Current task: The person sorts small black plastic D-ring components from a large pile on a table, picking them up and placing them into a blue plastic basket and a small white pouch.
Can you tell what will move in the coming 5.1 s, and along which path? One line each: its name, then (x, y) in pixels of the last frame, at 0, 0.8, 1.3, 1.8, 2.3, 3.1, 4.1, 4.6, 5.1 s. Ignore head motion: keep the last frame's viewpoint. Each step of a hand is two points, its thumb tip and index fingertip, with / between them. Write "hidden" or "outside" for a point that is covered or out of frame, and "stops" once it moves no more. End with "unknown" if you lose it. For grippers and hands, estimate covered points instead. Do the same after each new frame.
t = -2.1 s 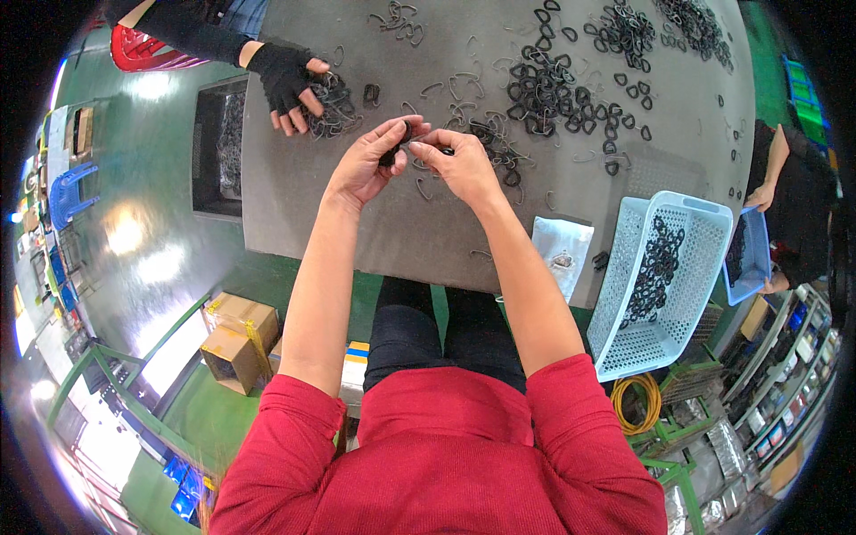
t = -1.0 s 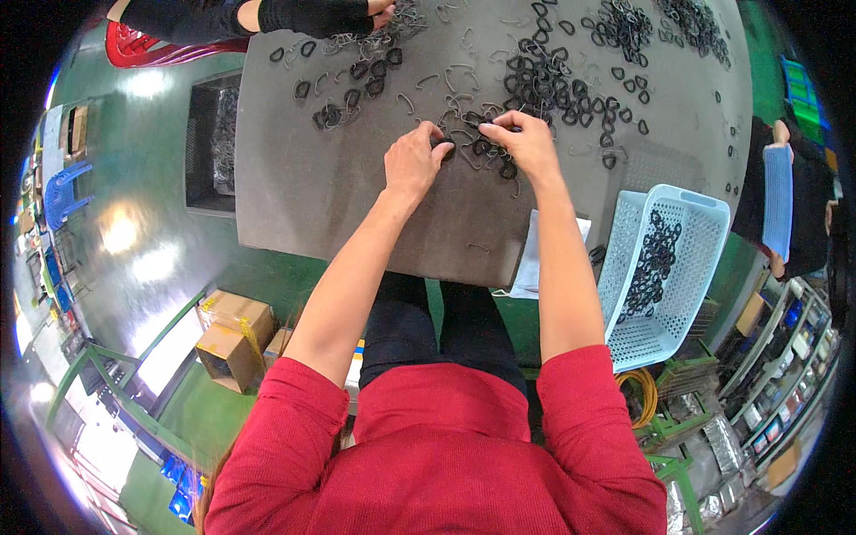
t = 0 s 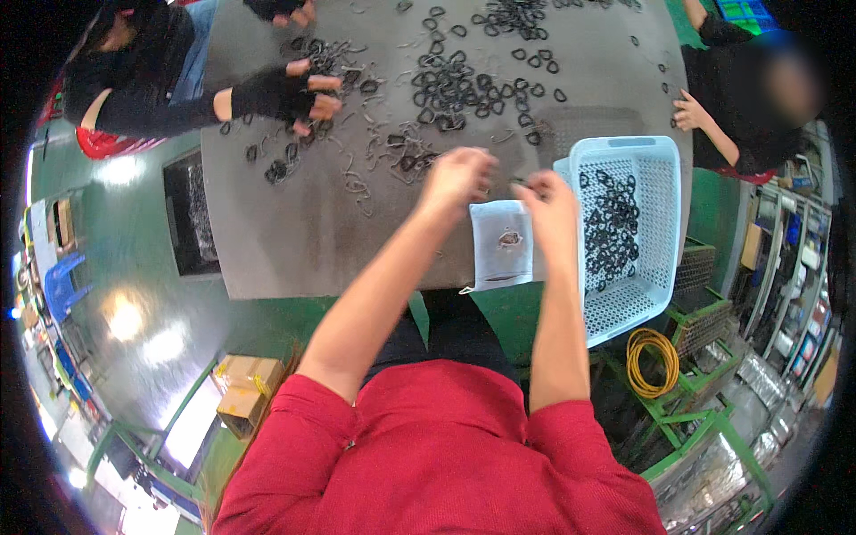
bunch of black D-rings: hidden hidden (382, 153) (417, 149) (401, 170) (414, 173) hidden hidden hidden
left hand: (482, 156)/(489, 159) (398, 143)/(393, 131) (382, 137)/(391, 143) (424, 153)/(416, 151) (413, 149)/(422, 160) (421, 171)/(423, 168) (444, 176)/(445, 146) (440, 257)/(452, 228) (360, 172)/(347, 144)
right hand: (515, 189)/(525, 185) (433, 156)/(436, 151) (468, 156)/(475, 144) (464, 163)/(471, 155) (490, 168)/(484, 158) (436, 171)/(440, 174) (613, 221)/(619, 217) (529, 149)/(531, 130) (409, 146)/(425, 111)

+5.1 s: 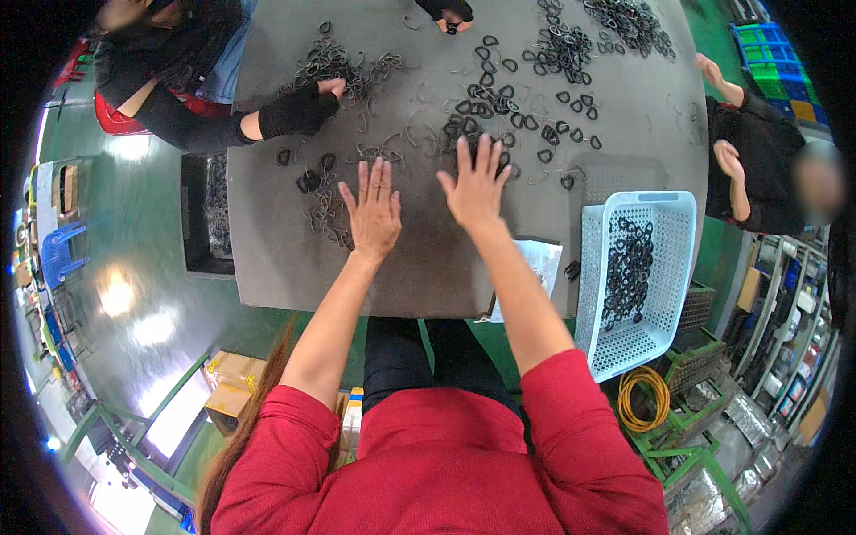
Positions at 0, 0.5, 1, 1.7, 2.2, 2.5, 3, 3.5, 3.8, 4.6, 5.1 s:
bunch of black D-rings: hidden hidden (419, 120) (438, 142) (401, 172) (380, 192) (386, 198) (416, 187) (420, 163) (437, 178) (447, 187)
bunch of black D-rings: hidden (509, 155) (511, 155) (515, 154) hidden hidden hidden (540, 202) (516, 187) hidden hidden
left hand: (397, 194)/(388, 163) (438, 135)/(438, 117) (424, 104)/(429, 109) (438, 132)/(429, 129) (355, 156)/(357, 158) (383, 189)/(368, 184) (396, 173)/(403, 173) (436, 187)/(431, 182) (446, 158)/(443, 159) (456, 178)/(445, 176) (455, 189)/(444, 175)
right hand: (448, 173)/(468, 140) (512, 149)/(505, 144) (476, 128)/(486, 130) (505, 132)/(505, 131) (494, 156)/(503, 152) (508, 183)/(514, 183) (509, 159)/(522, 157) (533, 176)/(533, 175) (496, 191)/(510, 184) (507, 181)/(512, 181) (471, 167)/(477, 156)

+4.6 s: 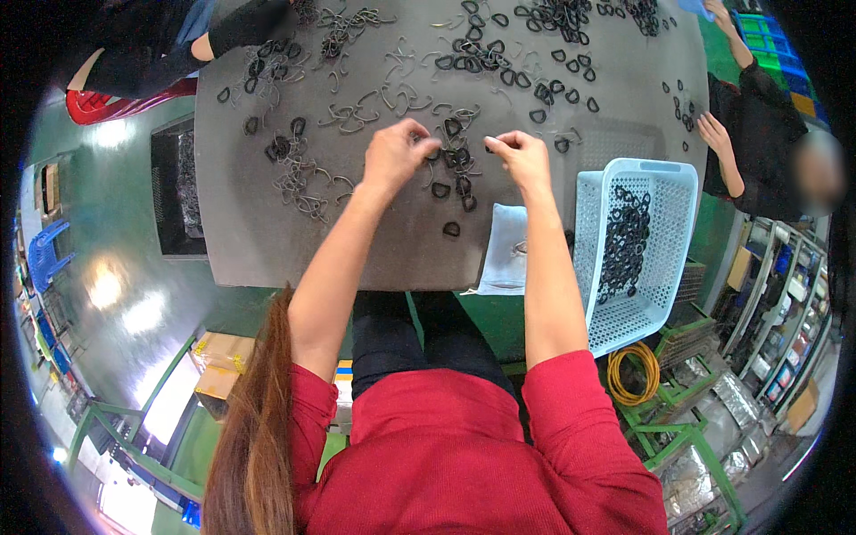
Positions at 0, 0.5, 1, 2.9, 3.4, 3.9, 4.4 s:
bunch of black D-rings: (412, 140) (423, 149) (394, 164) (643, 196) hidden hidden hidden
left hand: (432, 139)/(421, 138) (431, 152)/(420, 137) (412, 145)/(412, 146) (657, 200)/(658, 201) (643, 227)/(643, 230) (519, 137)/(517, 123) (442, 158)/(435, 149)
right hand: (489, 141)/(495, 142) (449, 128)/(456, 116) (450, 136)/(461, 127) (665, 233)/(655, 234) (663, 223)/(657, 222) (614, 228)/(627, 218) (467, 197)/(483, 184)

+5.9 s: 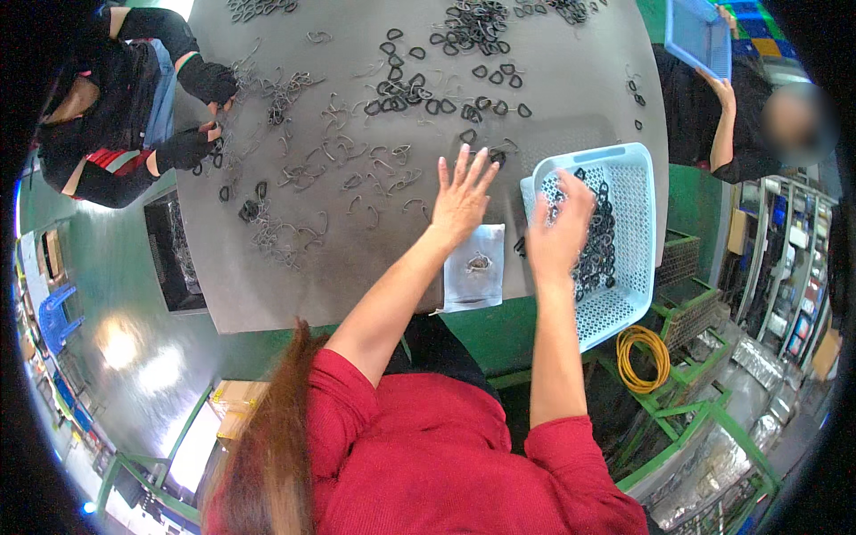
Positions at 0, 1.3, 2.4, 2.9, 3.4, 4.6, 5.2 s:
bunch of black D-rings: hidden hidden (394, 65) (319, 91) (358, 128) (367, 134) (359, 145)
bunch of black D-rings: hidden hidden (405, 49) (404, 80) hidden (458, 126) (440, 145)
left hand: (485, 192)/(487, 160) (384, 106)/(376, 88) (392, 61)/(383, 58) (318, 69)/(329, 72) (366, 129)/(357, 125) (374, 128)/(361, 117) (367, 151)/(353, 137)
right hand: (546, 198)/(562, 174) (428, 76)/(431, 70) (406, 46)/(416, 44) (401, 80)/(418, 77) (397, 87)/(413, 85) (453, 129)/(467, 129) (437, 151)/(452, 140)

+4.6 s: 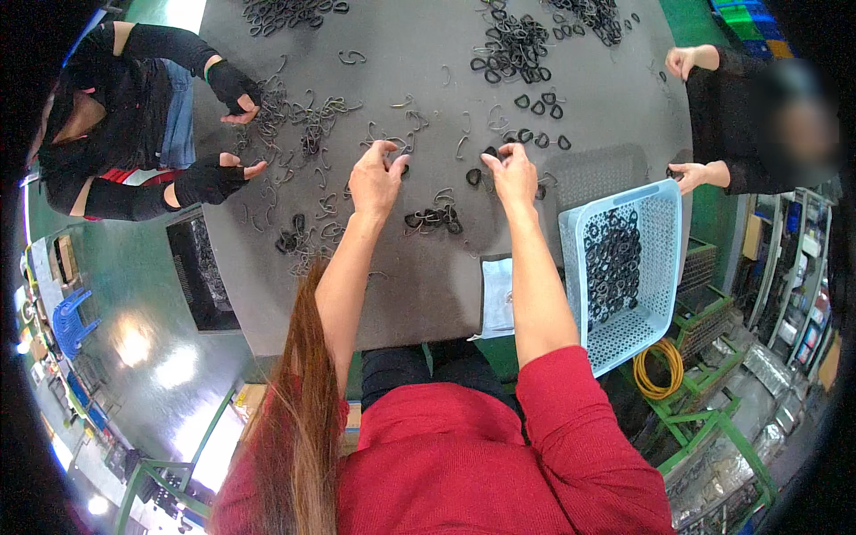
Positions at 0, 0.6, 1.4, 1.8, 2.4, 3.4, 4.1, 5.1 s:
bunch of black D-rings: (491, 154) (474, 175) hidden hidden hidden hidden hidden hidden
cluster of black D-rings with trimmings: (433, 218) (433, 218) (433, 218) (433, 213) (429, 213) (417, 211) (436, 202) (354, 246)
left hand: (408, 159)/(394, 148) (401, 182)/(386, 168) (586, 240)/(587, 209) (419, 205)/(413, 190) (395, 208)/(397, 198) (403, 213)/(395, 209) (428, 206)/(419, 195) (353, 230)/(357, 235)
right hand: (486, 157)/(500, 156) (472, 181)/(485, 169) (650, 265)/(667, 259) (443, 220)/(450, 204) (467, 212)/(473, 206) (423, 208)/(431, 191) (446, 215)/(459, 205) (406, 227)/(417, 217)

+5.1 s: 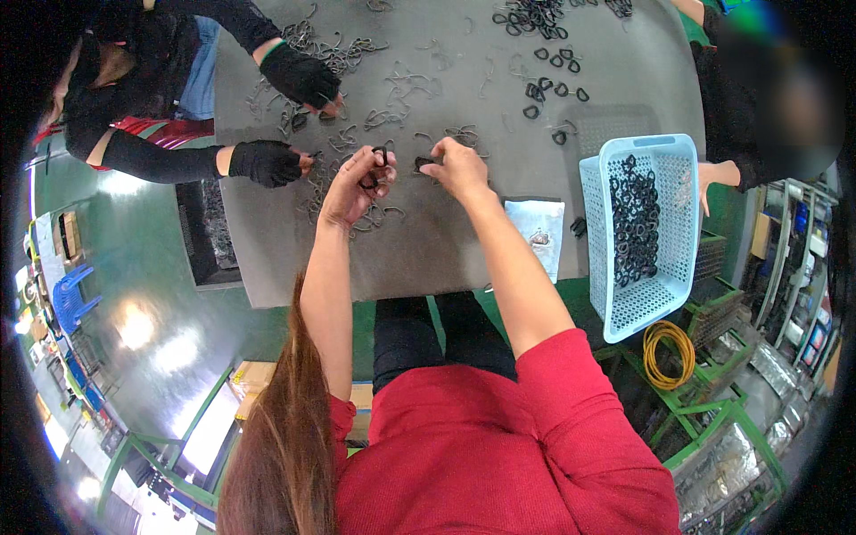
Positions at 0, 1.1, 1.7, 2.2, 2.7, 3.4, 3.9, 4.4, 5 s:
bunch of black D-rings: hidden hidden hidden hidden (537, 145) (499, 139) (507, 155) (524, 165) (528, 167)
left hand: (374, 154)/(377, 160) (519, 77)/(527, 56) (454, 102)/(460, 82) (503, 113)/(497, 98) (527, 106)/(520, 97) (482, 96)/(476, 96) (480, 119)/(472, 116) (472, 129)/(455, 120) (446, 121)/(437, 119)
right hand: (425, 167)/(437, 159) (545, 71)/(566, 60) (553, 99)/(561, 83) (543, 150)/(550, 141) (542, 146)/(546, 148) (497, 133)/(511, 137) (511, 153)/(518, 149) (522, 146)/(519, 150) (521, 146)/(517, 148)

